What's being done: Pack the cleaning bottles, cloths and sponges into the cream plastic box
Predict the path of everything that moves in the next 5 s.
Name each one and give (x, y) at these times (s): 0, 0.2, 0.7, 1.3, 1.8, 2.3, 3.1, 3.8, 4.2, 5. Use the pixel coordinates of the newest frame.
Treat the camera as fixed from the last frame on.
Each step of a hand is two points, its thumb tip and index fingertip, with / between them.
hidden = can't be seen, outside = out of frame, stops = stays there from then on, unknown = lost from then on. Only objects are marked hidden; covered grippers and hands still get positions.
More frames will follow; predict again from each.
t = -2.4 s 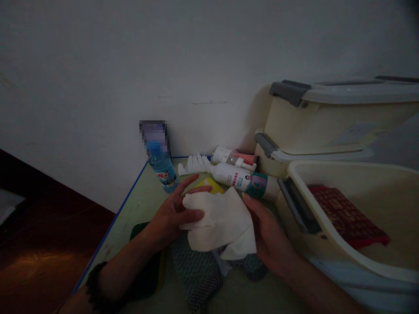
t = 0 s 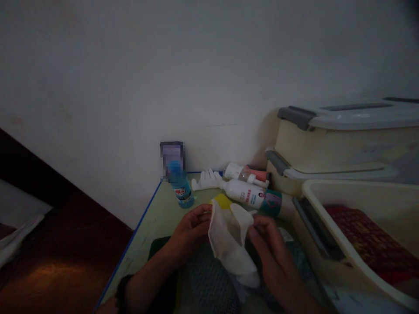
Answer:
white rubber glove: (231, 239) (229, 243) (212, 244) (219, 252) (244, 247) (240, 248) (237, 249) (240, 257) (230, 241) (230, 236)
left hand: (217, 221)/(217, 213) (205, 204)/(208, 204) (206, 203)/(210, 211) (205, 200)/(210, 197) (214, 231)/(212, 193) (221, 230)/(218, 199) (215, 236)/(215, 195) (221, 231)/(225, 230) (217, 214)/(217, 216) (212, 232)/(210, 219)
right hand: (250, 227)/(248, 233) (255, 221)/(253, 222) (246, 220)/(231, 218) (228, 259)/(227, 258) (253, 222)/(245, 216) (248, 239)/(243, 202) (237, 236)/(225, 234) (252, 237)/(244, 233) (238, 236)/(234, 222) (250, 232)/(245, 230)

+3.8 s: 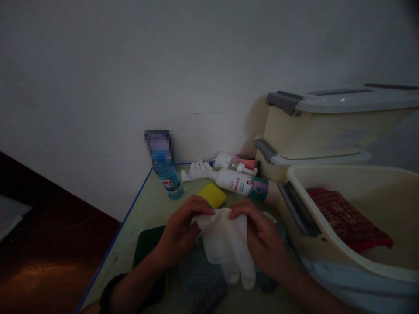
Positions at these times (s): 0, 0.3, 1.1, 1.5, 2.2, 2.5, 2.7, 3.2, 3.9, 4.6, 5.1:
white rubber glove: (226, 242) (217, 228) (216, 223) (223, 229) (214, 225) (211, 221) (202, 227) (204, 238) (198, 240) (223, 217) (226, 216)
left hand: (208, 219)/(211, 218) (204, 203)/(204, 205) (197, 221)/(196, 208) (197, 212)/(200, 202) (202, 212)/(194, 201) (197, 204)/(186, 198) (197, 217)/(180, 199) (199, 214)/(186, 207) (196, 216)/(185, 206) (210, 212)/(188, 179) (218, 227)/(215, 199)
right hand: (238, 223)/(230, 219) (225, 223)/(221, 210) (237, 218)/(231, 216) (240, 205)/(234, 200) (232, 215)/(236, 207) (238, 214)/(247, 212) (236, 224)/(245, 222) (239, 218)/(250, 217) (227, 228)/(219, 224) (238, 205)/(237, 195) (237, 208)/(239, 194)

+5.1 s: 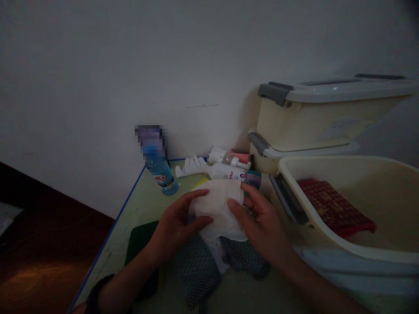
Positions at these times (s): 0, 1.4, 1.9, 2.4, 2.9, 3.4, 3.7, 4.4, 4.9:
white rubber glove: (219, 208) (215, 216) (216, 210) (220, 213) (219, 212) (219, 213) (216, 212) (214, 211) (215, 233)
left hand: (211, 219)/(208, 193) (208, 209)/(207, 206) (193, 193)/(198, 195) (202, 201)/(206, 203) (206, 206)/(205, 203) (211, 212)/(202, 204) (206, 202)/(204, 200) (208, 212)/(204, 191) (208, 211)/(213, 208)
right hand: (229, 201)/(231, 187) (224, 203)/(224, 200) (228, 199)/(226, 196) (227, 200)/(231, 195) (224, 205)/(229, 196) (222, 207)/(229, 199) (225, 201)/(227, 200) (223, 206)/(226, 205) (216, 216)/(217, 207)

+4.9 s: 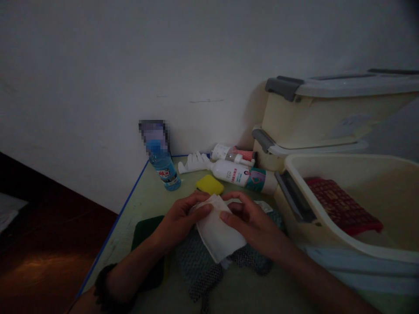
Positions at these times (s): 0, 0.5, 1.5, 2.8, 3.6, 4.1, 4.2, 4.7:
white rubber glove: (219, 229) (221, 235) (225, 243) (217, 222) (219, 213) (215, 207) (215, 207) (218, 209)
left hand: (212, 207)/(217, 204) (216, 212)/(219, 209) (216, 209)/(214, 225) (210, 201)/(211, 191) (210, 206)/(215, 202) (209, 197)/(215, 195) (209, 197)/(215, 194) (206, 201)/(213, 203)
right hand: (221, 212)/(221, 203) (222, 214)/(219, 205) (225, 208)/(229, 214) (221, 212)/(222, 203) (226, 203)/(233, 199) (228, 200)/(225, 193) (229, 198)/(225, 197) (236, 192)/(226, 196)

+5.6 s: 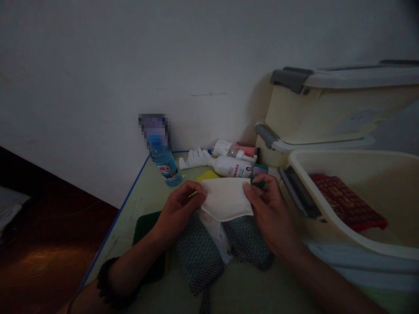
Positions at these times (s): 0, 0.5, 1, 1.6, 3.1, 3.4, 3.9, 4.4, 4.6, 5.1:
white rubber glove: (225, 198) (227, 196) (224, 194) (229, 195) (218, 200) (220, 206) (211, 200) (218, 210) (217, 209) (217, 213)
left hand: (206, 194)/(202, 195) (218, 216)/(214, 196) (215, 211)/(211, 191) (211, 205)/(213, 188) (209, 202)/(201, 173) (217, 211)/(219, 202) (206, 196)/(215, 197) (216, 210)/(219, 201) (214, 210)/(218, 202) (213, 209)/(217, 204)
right hand: (245, 185)/(255, 184) (247, 182)/(244, 180) (237, 191)/(238, 181) (240, 188)/(241, 180) (236, 191)/(241, 178) (235, 193)/(239, 182) (226, 208)/(223, 198) (217, 217)/(222, 198) (218, 216)/(222, 199) (220, 216)/(220, 200)

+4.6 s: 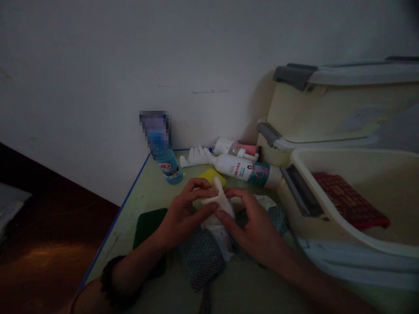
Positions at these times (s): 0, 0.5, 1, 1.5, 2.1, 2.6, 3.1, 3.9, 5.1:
white rubber glove: (219, 207) (219, 211) (217, 211) (215, 206) (221, 200) (216, 196) (214, 196) (215, 195) (213, 191)
left hand: (215, 207)/(219, 200) (214, 206)/(219, 201) (211, 195)/(213, 195) (205, 186)/(204, 189) (221, 228)/(211, 178) (215, 201)/(208, 180) (214, 203)/(209, 182) (218, 206)/(213, 183) (215, 205)/(207, 183)
right hand: (220, 214)/(223, 197) (222, 214)/(221, 198) (221, 216)/(221, 203) (221, 209)/(220, 201) (231, 197)/(228, 196) (229, 208)/(228, 186) (227, 210)/(224, 201) (235, 206)/(219, 197) (227, 212)/(216, 203)

